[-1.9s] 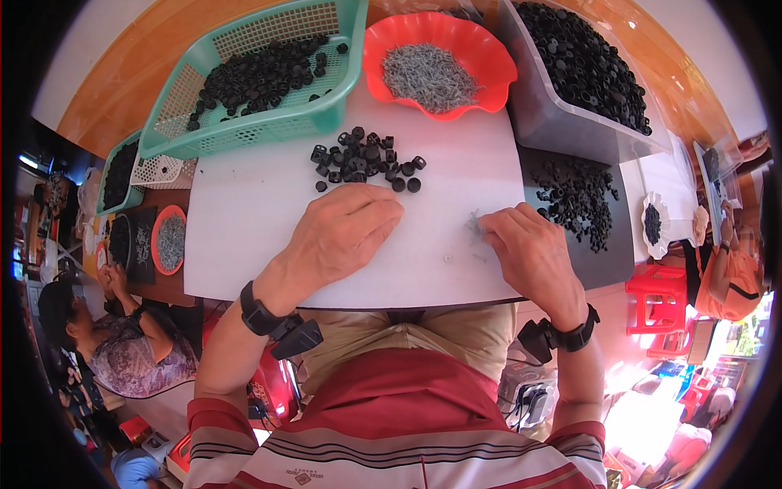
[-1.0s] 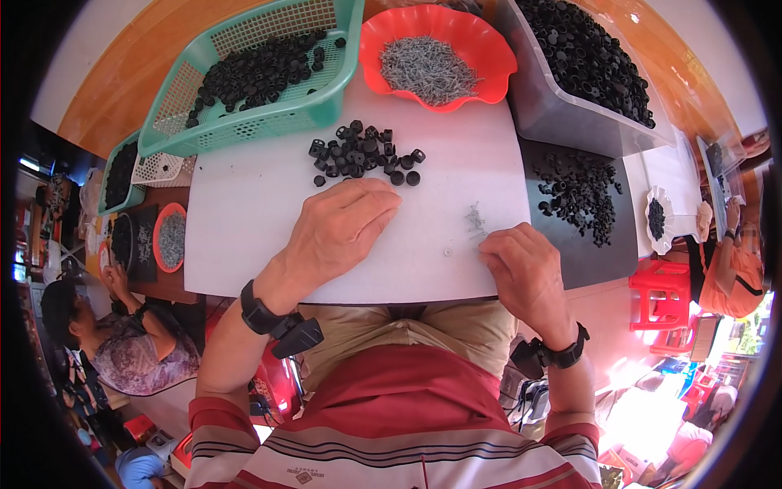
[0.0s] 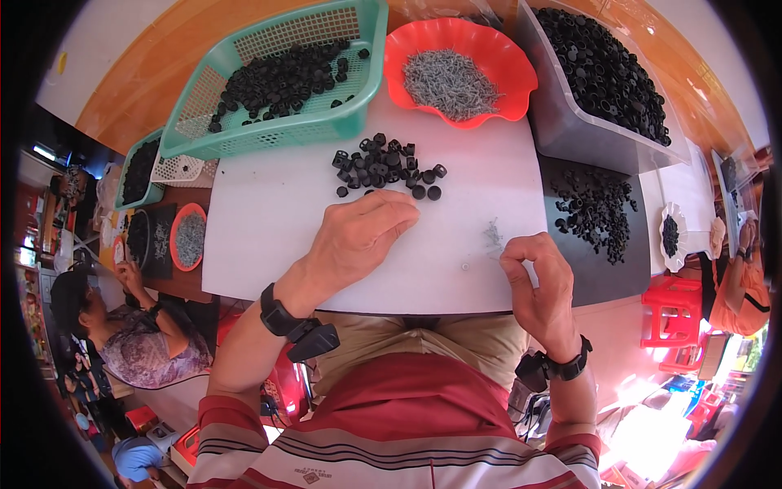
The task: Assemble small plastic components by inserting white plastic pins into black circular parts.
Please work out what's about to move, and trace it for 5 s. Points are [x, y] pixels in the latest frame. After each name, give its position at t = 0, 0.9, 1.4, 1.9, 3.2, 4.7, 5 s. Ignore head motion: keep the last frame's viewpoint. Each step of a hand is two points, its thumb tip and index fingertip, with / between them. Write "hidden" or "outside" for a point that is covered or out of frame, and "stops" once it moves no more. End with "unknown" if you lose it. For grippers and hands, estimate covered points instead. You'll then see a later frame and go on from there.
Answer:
black round plastic cap: hidden hidden [481, 227] [481, 227] [438, 222] stops
thin white plastic pin: hidden hidden hidden [472, 263] [423, 255] hidden hidden
left hand: [407, 222]/[411, 214] [408, 221]/[412, 213] [408, 223]/[411, 215] [458, 276]/[460, 259] [413, 265]/[414, 257] [432, 285]/[430, 260] [435, 288]/[432, 261]
right hand: [508, 261]/[514, 257] [504, 257]/[509, 253] [505, 254]/[509, 249] [482, 267]/[493, 260] [453, 232]/[444, 214] [449, 284]/[446, 272] [450, 290]/[441, 262]

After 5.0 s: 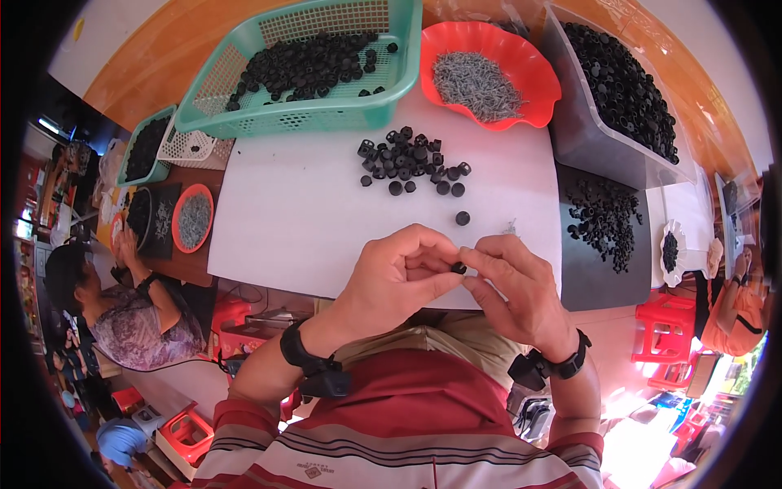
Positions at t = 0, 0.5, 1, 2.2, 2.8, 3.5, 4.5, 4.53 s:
black round plastic cap: [462, 218] [462, 218] [462, 218] [460, 223] [462, 229] [470, 246] [478, 253] [478, 253]
small black plastic insert: [458, 268] [470, 270] [476, 257] [516, 258] [509, 254] [492, 258] stops
thin white plastic pin: hidden hidden hidden [506, 253] [499, 248] [482, 254] hidden hidden
left hand: [454, 282]/[453, 255] [457, 266]/[458, 247] [456, 252]/[473, 239] [457, 234]/[457, 214] [460, 236]/[461, 222] [451, 240]/[458, 232] [461, 252]/[472, 243] [462, 253]/[473, 243]
right hand: [468, 285]/[463, 256] [462, 284]/[466, 249] [469, 269]/[480, 248] [506, 266]/[521, 246] [502, 261]/[513, 241] [486, 264]/[498, 245] [482, 264]/[489, 240] [482, 265]/[490, 240]

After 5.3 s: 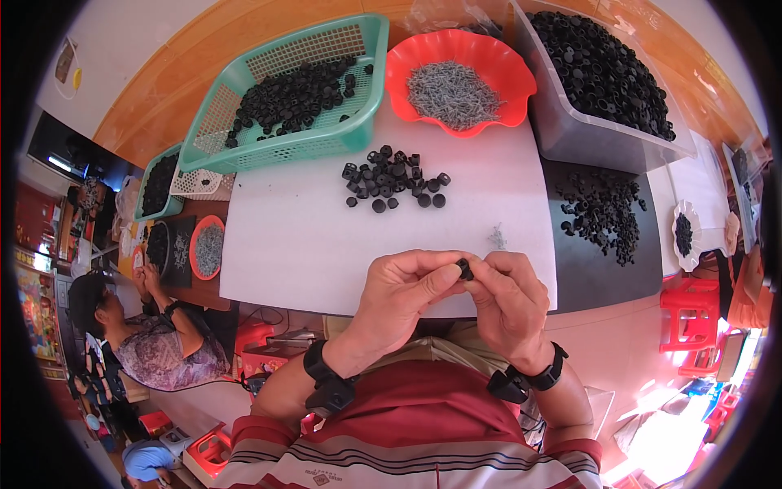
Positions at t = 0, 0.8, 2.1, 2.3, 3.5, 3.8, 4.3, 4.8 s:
black round plastic cap: [463, 268] [467, 272] [416, 245] [410, 245] hidden hidden hidden hidden
thin white plastic pin: hidden hidden hidden hidden hidden [491, 260] [486, 282] [498, 270]
left hand: [449, 271]/[463, 258] [454, 277]/[463, 263] [420, 259]/[418, 235] [416, 259]/[412, 236] [433, 255]/[431, 229] [480, 271]/[486, 256] [478, 270]/[481, 260] [438, 224]/[439, 205]
right hand: [467, 280]/[473, 258] [463, 282]/[476, 270] [520, 259]/[516, 248] [513, 264]/[501, 249] [516, 261]/[513, 257] [502, 272]/[503, 268] [495, 286]/[490, 271] [502, 279]/[505, 265]

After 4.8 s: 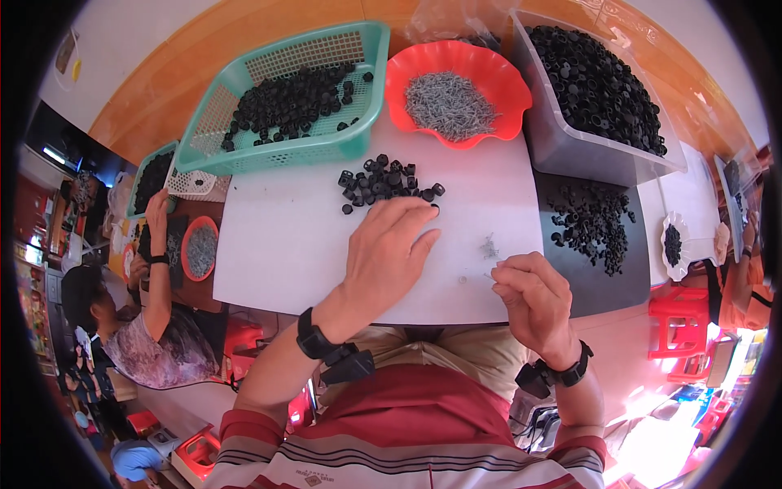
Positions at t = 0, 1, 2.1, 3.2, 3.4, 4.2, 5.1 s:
small black plastic insert: [387, 210] [387, 210] [406, 229] [449, 277] [452, 278] [456, 286] [463, 284]
thin white plastic pin: [490, 279] [500, 273] [480, 279] [457, 284] [458, 284] hidden hidden
left hand: [432, 232]/[433, 214] [377, 221]/[377, 199] [396, 234]/[408, 221] [433, 273]/[448, 264] [436, 275]/[450, 265] [441, 274]/[457, 277] [447, 274]/[457, 279]
right hand: [493, 287]/[497, 275] [504, 284]/[508, 272] [488, 286]/[489, 277] [458, 289]/[464, 278] [461, 287]/[467, 276] [463, 289]/[461, 281] [455, 295]/[464, 264]

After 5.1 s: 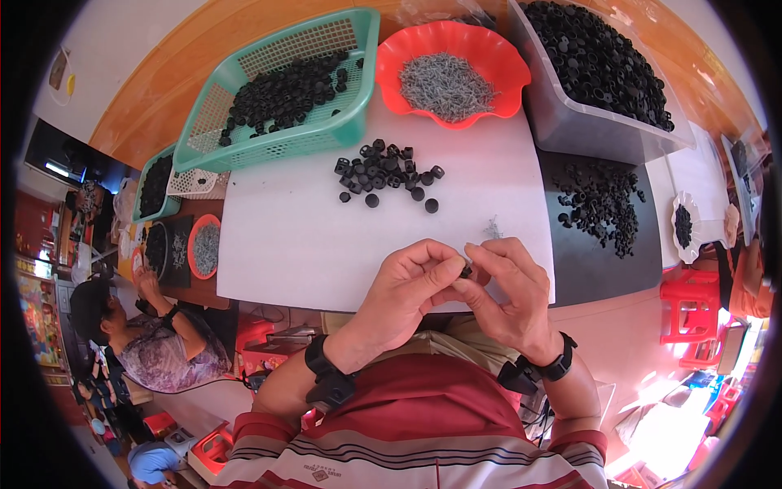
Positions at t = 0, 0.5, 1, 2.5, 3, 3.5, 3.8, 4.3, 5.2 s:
black round plastic cap: [431, 205] [431, 205] [431, 205] [435, 206] [436, 227] [448, 238] [451, 241] [452, 247] [463, 256]
small black plastic insert: [466, 270] [469, 267] [470, 268] [504, 262] [506, 262] [500, 260] [493, 263] [484, 263] [471, 261]
thin white plastic pin: hidden [469, 257] hidden [494, 257] [495, 257] [490, 255] [481, 259] [473, 262] hidden
left hand: [449, 261]/[460, 265] [450, 259]/[465, 250] [454, 261]/[469, 250] [433, 220]/[431, 198] [442, 235]/[439, 218] [442, 233]/[445, 227] [436, 238]/[445, 229] [436, 243]/[449, 232] [442, 250]/[456, 241]
right hand: [459, 282]/[466, 249] [463, 280]/[467, 243] [465, 278]/[469, 253] [496, 268]/[512, 250] [497, 268]/[512, 251] [492, 268]/[507, 250] [486, 270]/[499, 252] [478, 270]/[492, 252] [466, 270]/[475, 249]

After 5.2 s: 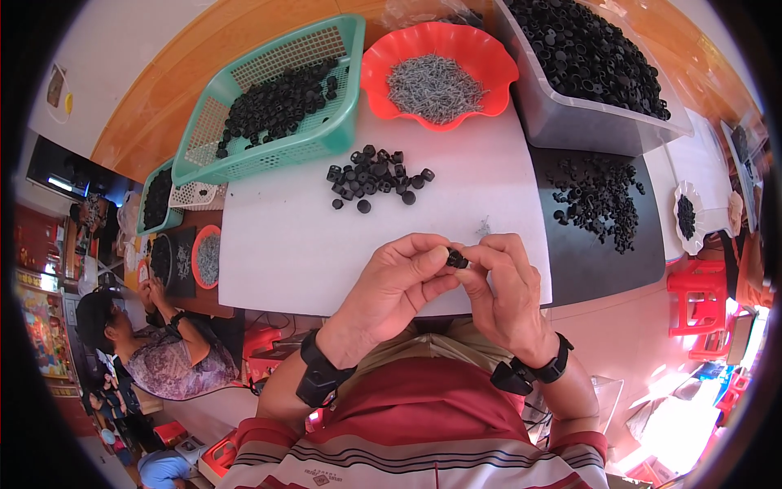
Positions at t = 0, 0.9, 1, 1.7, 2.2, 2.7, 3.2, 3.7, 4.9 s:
black round plastic cap: [453, 258] [459, 260] [459, 260] [463, 267] [467, 271] [467, 271] [457, 281] hidden hidden
left hand: [433, 253]/[446, 242] [441, 259]/[457, 253] [441, 260]/[457, 253] [448, 270]/[461, 260] [453, 274]/[466, 260] [455, 279]/[464, 268] [444, 284]/[447, 265] [446, 297]/[445, 275] [375, 216]/[368, 193]
right hand: [458, 272]/[465, 250] [464, 272]/[469, 248] [464, 273]/[469, 249] [467, 278]/[472, 257] [467, 278]/[476, 261] [469, 279]/[473, 271] [456, 291]/[454, 265] [453, 298]/[448, 278] [458, 286]/[460, 278]

